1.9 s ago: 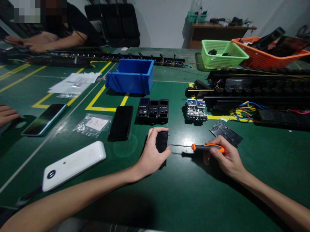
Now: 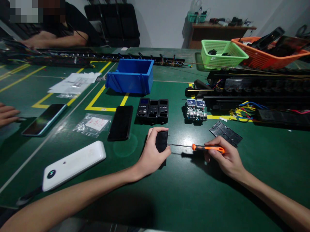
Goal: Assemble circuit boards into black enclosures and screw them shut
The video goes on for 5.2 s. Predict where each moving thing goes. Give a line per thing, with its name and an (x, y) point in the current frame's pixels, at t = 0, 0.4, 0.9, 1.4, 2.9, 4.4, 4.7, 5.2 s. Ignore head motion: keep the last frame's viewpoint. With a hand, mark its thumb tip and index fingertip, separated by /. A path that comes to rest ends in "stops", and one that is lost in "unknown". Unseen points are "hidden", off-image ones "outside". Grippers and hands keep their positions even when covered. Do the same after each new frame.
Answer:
right hand: (208, 149)/(208, 148) (209, 152)/(211, 146) (207, 149)/(208, 148) (209, 151)/(210, 145) (208, 148)/(208, 149) (207, 147)/(206, 141) (205, 148)/(205, 143) (205, 147)/(204, 145)

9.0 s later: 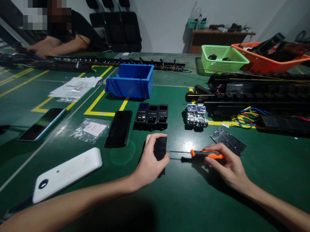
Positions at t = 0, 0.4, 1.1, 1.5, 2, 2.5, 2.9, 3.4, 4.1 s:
black plastic enclosure: (160, 149) (160, 149) (160, 149) (160, 149) (160, 150) (160, 150) (161, 150) (159, 150) (166, 166)
left hand: (166, 153)/(166, 137) (167, 153)/(167, 137) (166, 153)/(166, 137) (166, 153)/(167, 137) (166, 153)/(166, 137) (166, 153)/(166, 137) (166, 153)/(166, 137) (167, 155)/(165, 137) (173, 173)/(172, 155)
right hand: (206, 158)/(207, 152) (206, 158)/(205, 153) (206, 158)/(205, 152) (205, 159)/(204, 155) (205, 157)/(203, 159) (205, 161)/(204, 157) (205, 158)/(204, 163) (207, 155)/(208, 152) (201, 160)/(199, 156)

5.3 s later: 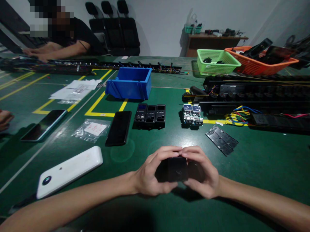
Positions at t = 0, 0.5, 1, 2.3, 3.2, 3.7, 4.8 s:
black plastic enclosure: (172, 169) (173, 171) (173, 170) (171, 169) (176, 167) (178, 156) (175, 158)
left hand: (176, 188)/(179, 155) (177, 185)/(179, 157) (178, 184)/(178, 157) (177, 183)/(178, 155) (180, 184)/(178, 152) (183, 176)/(181, 151) (176, 171)/(171, 150)
right hand: (186, 183)/(183, 157) (183, 187)/(181, 156) (182, 185)/(181, 155) (185, 184)/(181, 154) (185, 177)/(183, 154) (182, 169)/(184, 142) (187, 166)/(192, 142)

